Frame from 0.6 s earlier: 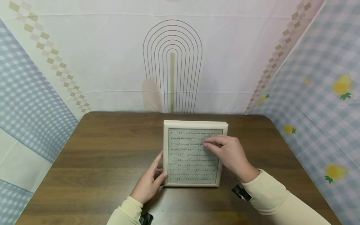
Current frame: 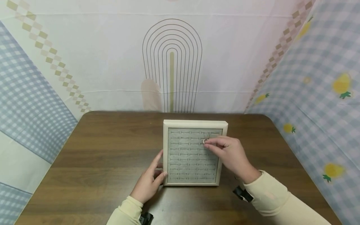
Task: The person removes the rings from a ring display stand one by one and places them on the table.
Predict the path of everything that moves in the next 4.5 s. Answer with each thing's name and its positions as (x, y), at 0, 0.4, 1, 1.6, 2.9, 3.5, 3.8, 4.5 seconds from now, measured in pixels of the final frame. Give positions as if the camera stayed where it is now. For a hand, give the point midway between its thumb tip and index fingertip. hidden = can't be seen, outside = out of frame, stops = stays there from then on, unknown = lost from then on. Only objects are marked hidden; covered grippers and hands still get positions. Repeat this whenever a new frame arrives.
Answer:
pale silver ring: (205, 142) (209, 145) (215, 153) (222, 163) (237, 180) (238, 185) stops
right hand: (205, 145) (208, 150) (214, 158) (221, 167) (237, 183) (239, 190) (238, 185) (227, 156)

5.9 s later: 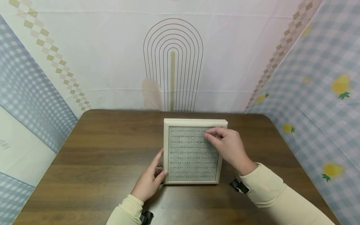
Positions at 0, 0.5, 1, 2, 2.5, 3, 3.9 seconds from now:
thin metal ring: (204, 133) (206, 137) (214, 144) (240, 162) (244, 173) (247, 181) (246, 184)
right hand: (205, 135) (206, 139) (213, 145) (239, 165) (243, 174) (246, 182) (246, 186)

